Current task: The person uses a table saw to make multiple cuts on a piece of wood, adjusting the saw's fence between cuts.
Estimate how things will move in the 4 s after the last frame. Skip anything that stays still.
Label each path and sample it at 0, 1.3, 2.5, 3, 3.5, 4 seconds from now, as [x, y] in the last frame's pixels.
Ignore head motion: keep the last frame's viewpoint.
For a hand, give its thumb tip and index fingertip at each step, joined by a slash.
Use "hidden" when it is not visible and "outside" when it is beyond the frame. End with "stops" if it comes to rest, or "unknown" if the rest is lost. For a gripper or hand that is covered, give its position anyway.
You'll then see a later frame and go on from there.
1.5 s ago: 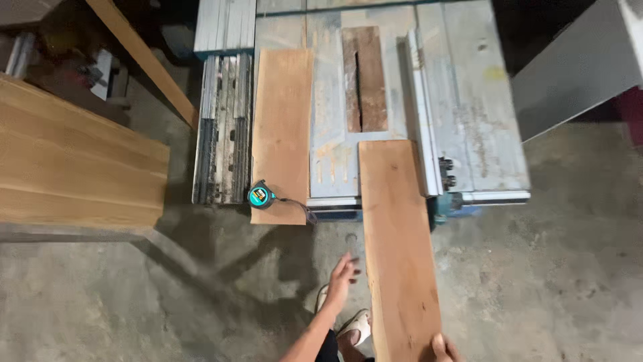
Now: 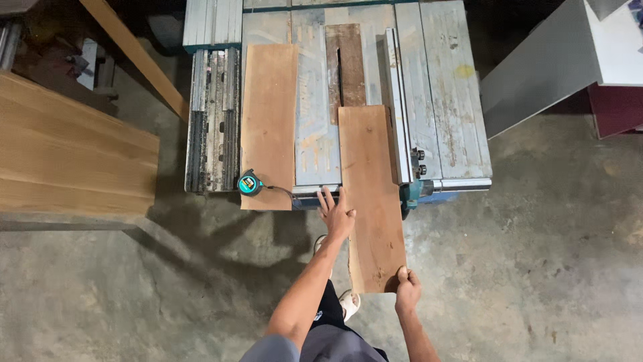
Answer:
wooden board with dark knots: [371, 196] [369, 181] [369, 163] [368, 152] [366, 140] [366, 132]
left hand: [354, 213]/[343, 189] [353, 198]/[341, 174] [353, 178]/[338, 157] [363, 188]/[356, 162] [357, 228]/[364, 190] [360, 209]/[365, 181]
right hand: [404, 268]/[400, 280] [401, 253]/[401, 266] [401, 231]/[397, 236] [400, 221]/[405, 233] [395, 205]/[396, 212] [397, 224]/[408, 209]

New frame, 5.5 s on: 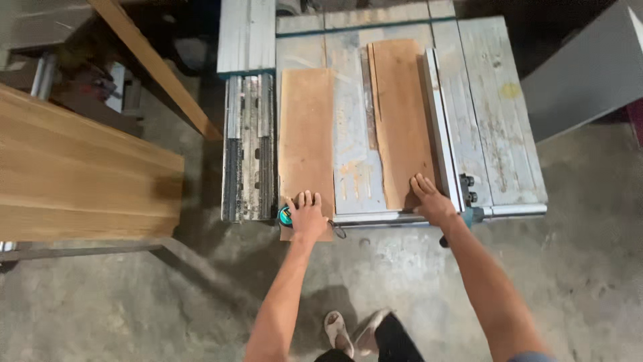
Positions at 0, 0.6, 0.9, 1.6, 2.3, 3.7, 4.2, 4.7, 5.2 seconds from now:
wooden board with dark knots: [403, 123] [401, 111] [400, 102] [398, 83] [394, 65] [388, 19] [387, 9] outside [386, 0]
left hand: [329, 223]/[318, 198] [327, 227]/[317, 199] [327, 226]/[317, 200] [326, 225]/[316, 201] [327, 225]/[318, 200] [318, 227]/[317, 204] [321, 231]/[316, 209] stops
right hand: [414, 215]/[410, 181] [412, 202]/[408, 170] [410, 193]/[406, 161] [407, 171]/[403, 140] [404, 151]/[399, 121] [395, 88]/[389, 57] [368, 66]/[391, 39] [360, 53]/[394, 26] [379, 36]/[423, 21]

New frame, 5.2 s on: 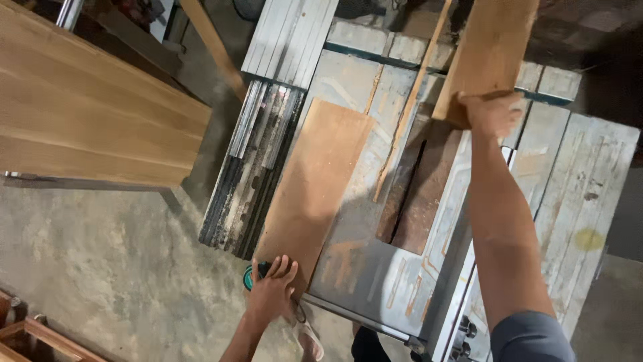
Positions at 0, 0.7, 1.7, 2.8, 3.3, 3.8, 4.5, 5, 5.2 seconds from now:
wooden board with dark knots: [488, 52] [566, 165] outside [291, 328] [308, 326] [304, 291] [313, 266] stops
teal and black tape measure: [253, 276] [253, 276] [253, 276] [259, 281] [274, 250] [267, 254] stops
aluminium saw fence with teal clamp: [464, 274] [464, 274] [464, 274] [464, 274] [464, 274] [464, 274] [471, 292] [469, 308] [469, 306]
left hand: [292, 293]/[296, 269] [290, 279]/[296, 266] outside [266, 303]/[265, 268] [280, 265]/[278, 231] [274, 342]/[262, 318] outside outside/[426, 333] outside/[429, 337]
right hand: [457, 96]/[525, 99] [566, 246]/[553, 257] outside outside outside [312, 355]/outside [410, 351]/[425, 349] [405, 340]/[411, 352] [407, 340]/[413, 351]

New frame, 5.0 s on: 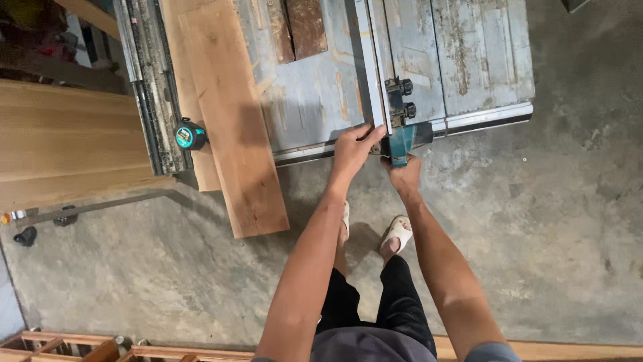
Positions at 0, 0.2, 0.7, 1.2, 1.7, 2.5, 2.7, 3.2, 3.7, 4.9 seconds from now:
wooden board with dark knots: [234, 119] [234, 119] [234, 119] [234, 119] [234, 119] [234, 119] [234, 119] [234, 119] [234, 119] [242, 131]
teal and black tape measure: [189, 136] [189, 136] [189, 136] [189, 136] [189, 136] [184, 136] [182, 138] [160, 247] [253, 273] [362, 337]
aluminium saw fence with teal clamp: [374, 52] [373, 49] [375, 55] [381, 62] [380, 34] [379, 21] stops
left hand: [388, 128]/[374, 126] [389, 127]/[376, 125] [390, 124]/[378, 123] [399, 116]/[389, 117] [393, 124]/[386, 124] [211, 151]/[183, 123] [211, 143]/[182, 126] [173, 242]/[192, 233] [252, 293]/[251, 259] [248, 214]/[265, 222]
right hand: [379, 161]/[390, 168] [381, 160]/[391, 166] [387, 160]/[393, 165] [391, 172]/[391, 184] [392, 167]/[413, 159] [367, 251]/[386, 235] [305, 280]/[305, 267] [232, 234]/[268, 208] [282, 255]/[273, 254] [351, 327]/[349, 319]

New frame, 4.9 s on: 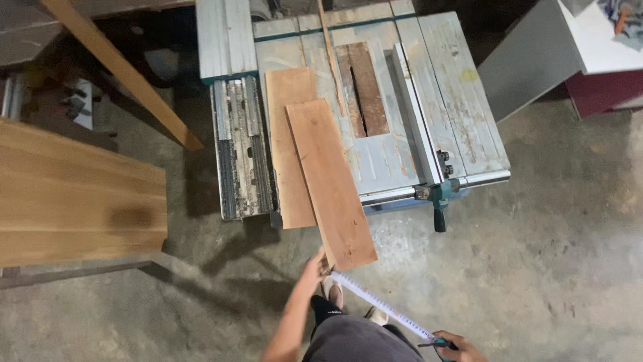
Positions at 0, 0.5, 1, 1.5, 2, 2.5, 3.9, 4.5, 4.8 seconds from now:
wooden board with dark knots: [331, 183] [309, 252] [298, 288] [292, 287] [292, 285] [288, 283] [298, 163] stops
teal and black tape measure: [446, 347] [444, 288] [403, 225] [393, 227] [392, 229] [391, 224] [298, 230] [303, 222] [303, 222]
aluminium saw fence with teal clamp: [418, 123] [418, 123] [418, 123] [418, 123] [418, 123] [418, 123] [418, 123] [418, 123] [425, 140]
left hand: [326, 251]/[336, 260] [281, 313]/[282, 331] [260, 354]/[256, 359] [250, 350]/[248, 356] [248, 348]/[248, 357] [247, 345]/[248, 354] [285, 231]/[281, 229] [344, 247]/[350, 240] [382, 221]/[381, 201]
right hand: [430, 344]/[421, 343] [434, 290]/[432, 280] [393, 239]/[395, 222] [383, 236]/[384, 221] [383, 238]/[383, 222] [383, 234]/[383, 219] [288, 238]/[304, 206] [416, 245]/[443, 241] [432, 202]/[458, 183]

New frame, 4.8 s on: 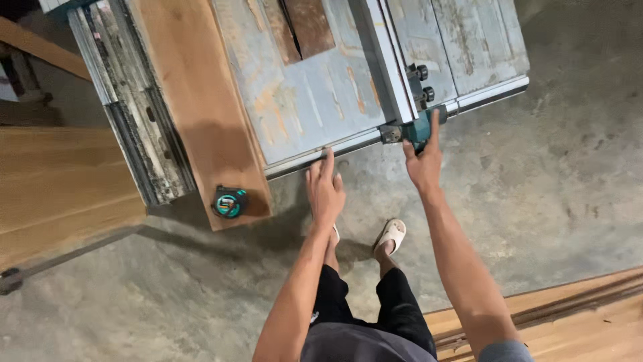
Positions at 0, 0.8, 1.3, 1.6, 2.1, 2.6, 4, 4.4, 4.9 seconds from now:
aluminium saw fence with teal clamp: [390, 48] [369, 56] [389, 57] [393, 52] [388, 54] [379, 54] [360, 20] [365, 21] [367, 20]
left hand: [337, 184]/[331, 157] [333, 183]/[335, 154] [330, 184]/[333, 154] [329, 182]/[333, 153] [330, 181]/[333, 151] [331, 180]/[333, 152] [405, 117]/[378, 104] [412, 115]/[386, 104] [412, 153]/[391, 132]
right hand: [406, 144]/[442, 112] [393, 148]/[412, 127] [409, 143]/[431, 126] [411, 139]/[433, 121] [404, 142]/[425, 123] [402, 145]/[420, 126] [420, 157]/[417, 160] [422, 146]/[420, 144] [405, 173]/[396, 177]

